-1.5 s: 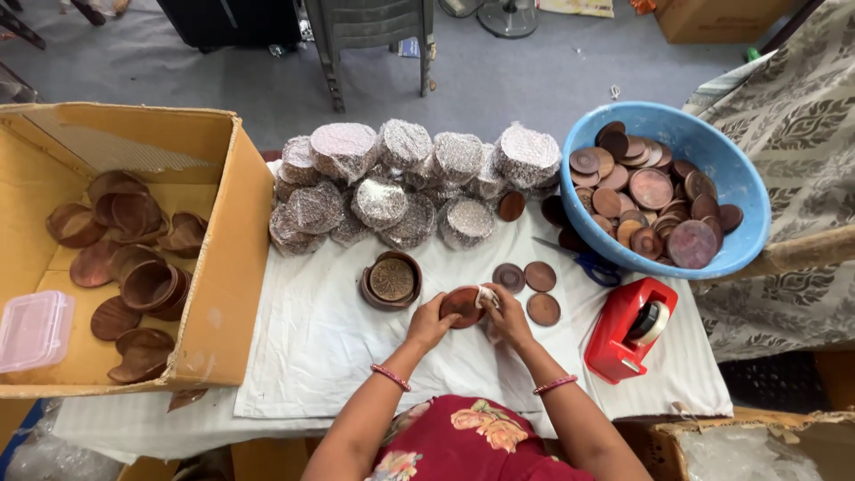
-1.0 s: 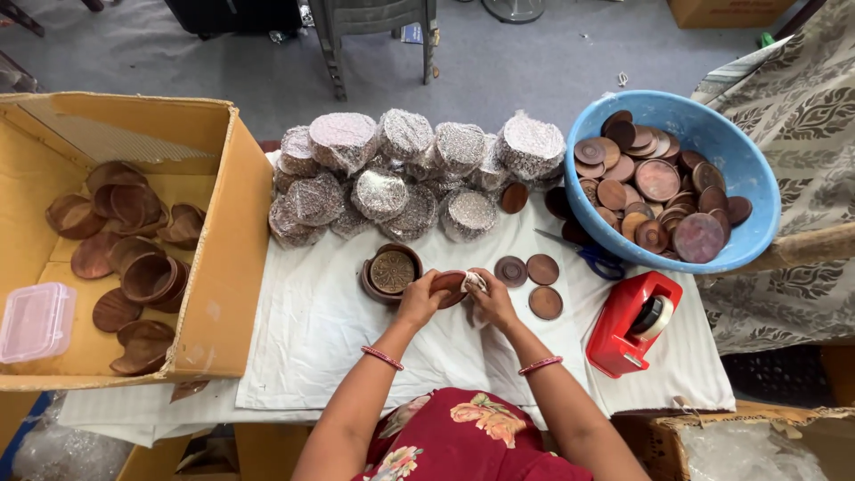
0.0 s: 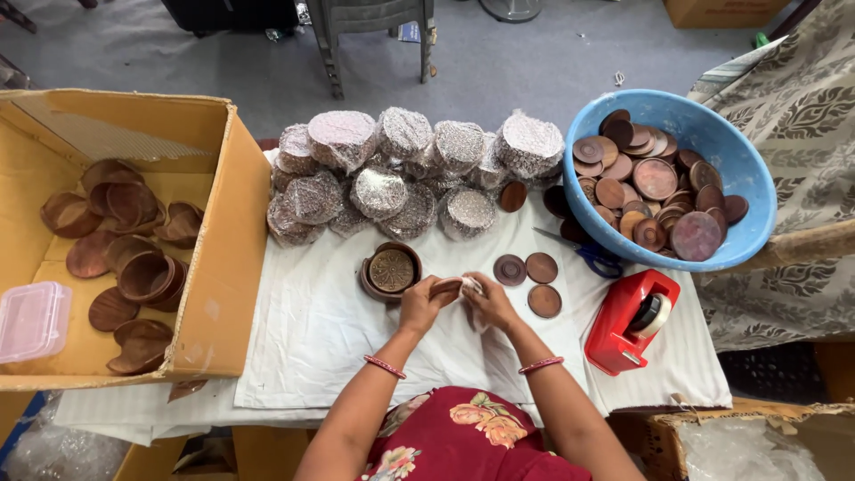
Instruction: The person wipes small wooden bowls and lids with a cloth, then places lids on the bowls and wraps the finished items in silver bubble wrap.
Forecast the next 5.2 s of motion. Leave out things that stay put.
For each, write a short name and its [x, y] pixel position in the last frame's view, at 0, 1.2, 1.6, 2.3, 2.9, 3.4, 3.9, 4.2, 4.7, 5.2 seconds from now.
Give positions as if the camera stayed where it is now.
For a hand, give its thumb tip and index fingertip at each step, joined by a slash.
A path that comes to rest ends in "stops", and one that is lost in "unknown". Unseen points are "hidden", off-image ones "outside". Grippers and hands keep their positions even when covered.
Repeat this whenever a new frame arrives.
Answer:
pale wiping cloth: [472, 290] [447, 282] [483, 283] [446, 269] [442, 273] [461, 325] [447, 290] [449, 288] [452, 286] [468, 278]
left hand: [453, 292]/[449, 285] [424, 271]/[448, 272] [440, 276]/[448, 270] [425, 275]/[441, 273] stops
right hand: [463, 291]/[462, 278] [446, 325]/[442, 296] [470, 278]/[477, 260] [437, 298]/[440, 272] [436, 318]/[431, 287] [456, 302]/[445, 302] [445, 299]/[446, 271] [437, 306]/[434, 276] [444, 293]/[452, 266] [465, 284]/[471, 260]

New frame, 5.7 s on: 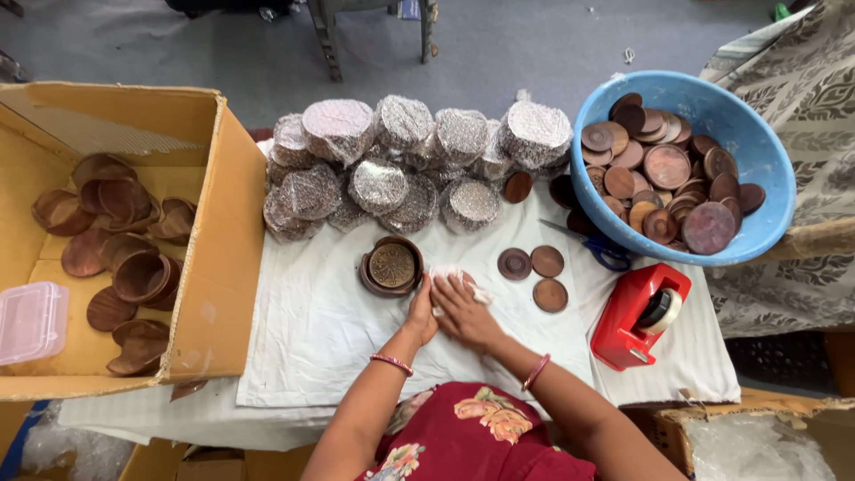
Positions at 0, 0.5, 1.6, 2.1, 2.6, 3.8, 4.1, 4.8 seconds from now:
reddish wooden disc lid: hidden hidden [416, 247] [401, 263] [399, 266] [401, 275] stops
pale wiping cloth: [456, 281] [459, 278] [428, 290] [472, 320] [493, 312] [745, 254] [744, 247] [445, 291]
dark purplish wooden disc lid: [708, 227] [708, 227] [708, 227] [708, 227] [708, 227] [716, 213] [705, 213] [413, 274]
round wooden holder bowl: [391, 267] [391, 267] [391, 267] [391, 267] [391, 267] [432, 273] [427, 275] [412, 283]
left hand: [425, 274]/[443, 275] [446, 275]/[457, 267] [389, 241]/[418, 238] [400, 266]/[381, 242] [400, 280]/[374, 235] [438, 301]/[403, 242] [432, 305]/[391, 244] [423, 310]/[381, 248]
right hand: [437, 316]/[433, 285] [454, 290]/[461, 261] [438, 308]/[423, 292] [477, 308]/[469, 298] [497, 298]/[493, 284] [674, 210]/[730, 203] [690, 207]/[714, 214] [435, 269]/[438, 253]

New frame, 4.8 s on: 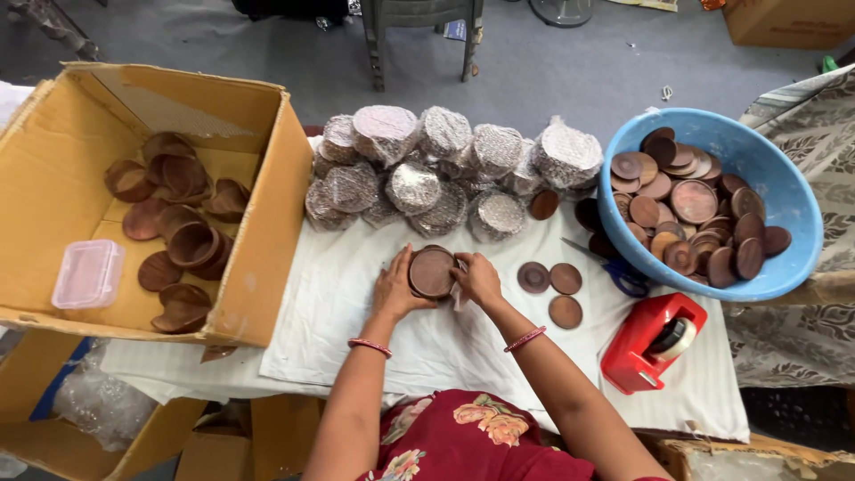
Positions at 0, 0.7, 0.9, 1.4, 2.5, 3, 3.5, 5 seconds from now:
pale wiping cloth: [460, 291] [454, 312] [456, 311] [456, 317] [491, 275] [470, 285] [476, 268] [507, 273]
dark purplish wooden disc lid: [432, 271] [426, 275] [428, 275] [431, 274] [476, 289] [483, 291] [485, 281] [490, 283]
round wooden holder bowl: [430, 279] [423, 283] [426, 282] [427, 283] [412, 276] stops
left hand: [437, 307]/[404, 243] [434, 313]/[411, 250] [435, 309]/[410, 250] [429, 302]/[422, 242] [456, 273]/[476, 272] [453, 272]/[479, 285] [453, 264]/[476, 272] [474, 272]/[486, 267]
right hand: [453, 269]/[458, 255] [445, 283]/[455, 259] [447, 283]/[455, 261] [442, 303]/[453, 262] [474, 295]/[489, 266] [456, 331]/[459, 296] [459, 304]/[467, 273] [524, 245]/[505, 249]

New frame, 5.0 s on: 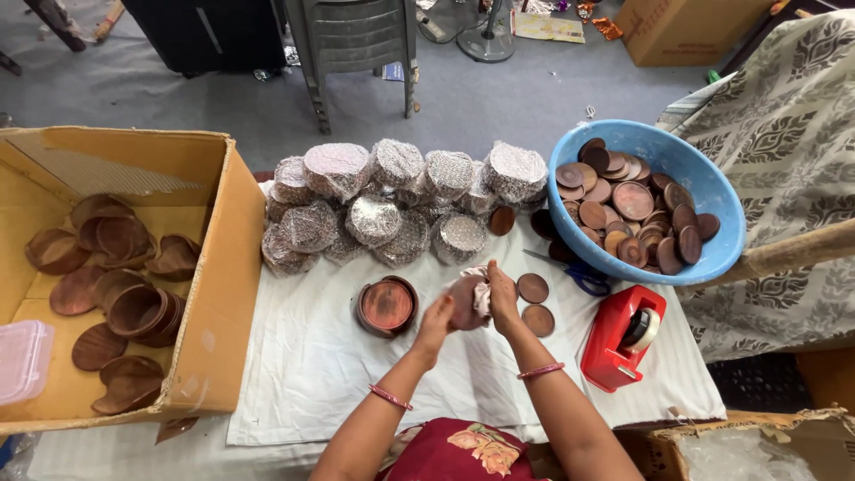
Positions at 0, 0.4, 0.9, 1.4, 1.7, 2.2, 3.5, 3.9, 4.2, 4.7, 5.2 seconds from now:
pale wiping cloth: [480, 291] [434, 290] [443, 283] [437, 273] [447, 261] [457, 284] [448, 297] [450, 287] [446, 288] [433, 278] [461, 253]
dark purplish wooden disc lid: [465, 303] [438, 302] [437, 308] [440, 305] [442, 303] [445, 299] [439, 307] [439, 305] [439, 304] [441, 285] [443, 303]
left hand: [448, 295]/[458, 288] [409, 271]/[447, 277] [425, 272]/[457, 268] [414, 279]/[449, 274] [425, 275]/[454, 269] [422, 267]/[452, 262] [424, 279]/[455, 275] [422, 280]/[445, 270] [426, 279]/[451, 272] [418, 270]/[442, 270] [430, 273]/[460, 268]
right hand: [492, 262]/[474, 268] [432, 317]/[431, 298] [444, 310]/[440, 293] [435, 314]/[432, 284] [435, 292]/[445, 261] [461, 275]/[457, 270] [436, 291]/[445, 258] [423, 306]/[428, 270] [451, 287]/[453, 271] [436, 312]/[428, 295] [443, 284]/[450, 257]

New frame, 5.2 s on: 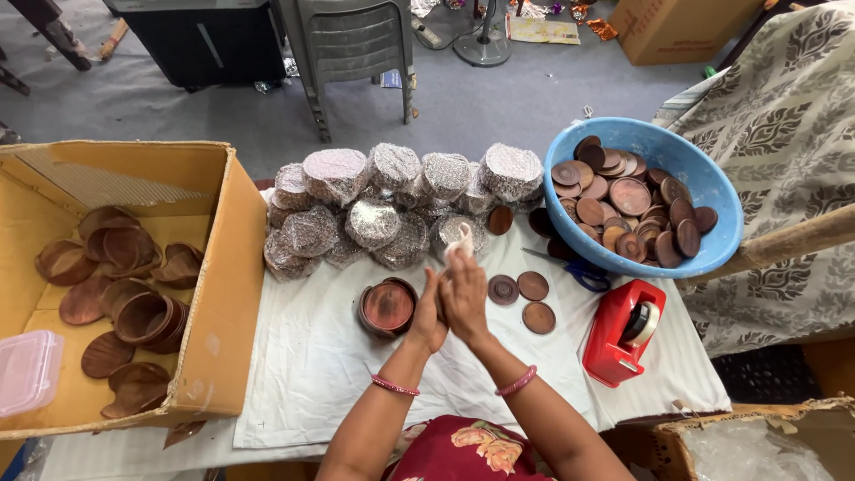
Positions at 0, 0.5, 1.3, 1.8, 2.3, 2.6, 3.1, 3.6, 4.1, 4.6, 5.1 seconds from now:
pale wiping cloth: [458, 249] [434, 277] [460, 330] [493, 301] [511, 308] [511, 310] [510, 311] [538, 306] stops
dark purplish wooden disc lid: [442, 299] [450, 281] [454, 298] [393, 299] [393, 296] [394, 300] [398, 305] [412, 304] stops
bubble wrap sheet: hidden hidden hidden hidden hidden hidden hidden hidden hidden [734, 463] [764, 452]
left hand: [428, 269]/[458, 264] [401, 261]/[435, 257] [480, 353]/[486, 304] [418, 311]/[413, 277] [418, 311]/[409, 266] [400, 329]/[404, 276] [407, 332]/[416, 289] [400, 328]/[416, 287] [415, 324]/[420, 275] [571, 341]/[589, 316] outside/[744, 417]
right hand: [441, 280]/[448, 253] [435, 320]/[431, 299] [469, 294]/[442, 289] [508, 279]/[505, 281] [509, 319]/[523, 307] [508, 323]/[523, 310] [503, 329]/[520, 312] [524, 336]/[538, 315] [791, 452]/[824, 463] [731, 448]/[739, 452] [756, 433]/[758, 439]

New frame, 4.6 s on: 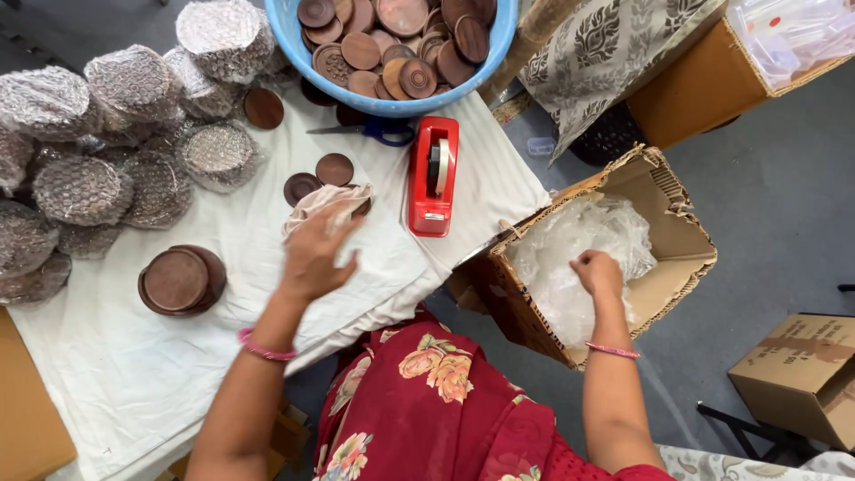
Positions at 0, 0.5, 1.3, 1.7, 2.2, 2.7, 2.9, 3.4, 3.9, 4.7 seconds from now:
round wooden holder bowl: [183, 281] [183, 281] [183, 281] [183, 281] [183, 281] [183, 281] [183, 281] [183, 281] [205, 285] [210, 279]
bubble wrap sheet: [574, 274] [576, 269] [520, 254] [458, 249] [301, 288] [254, 336] [244, 319] [206, 282] [190, 286] [190, 280]
left hand: [357, 253]/[361, 220] [566, 302]/[555, 245] [487, 228]/[466, 209] [417, 235]/[413, 212] [229, 274]/[245, 266] [164, 370]/[188, 361] [123, 351]/[175, 365] [127, 309]/[111, 324] [136, 317]/[120, 284] [210, 321]/[150, 240]
right hand: [570, 263]/[578, 262] [572, 251]/[575, 255] [570, 298]/[573, 284] [478, 270]/[500, 217] [338, 302]/[312, 269] [293, 265]/[297, 275] [268, 223]/[272, 231] [247, 212]/[267, 206] [214, 309]/[189, 239] [232, 315]/[185, 233]

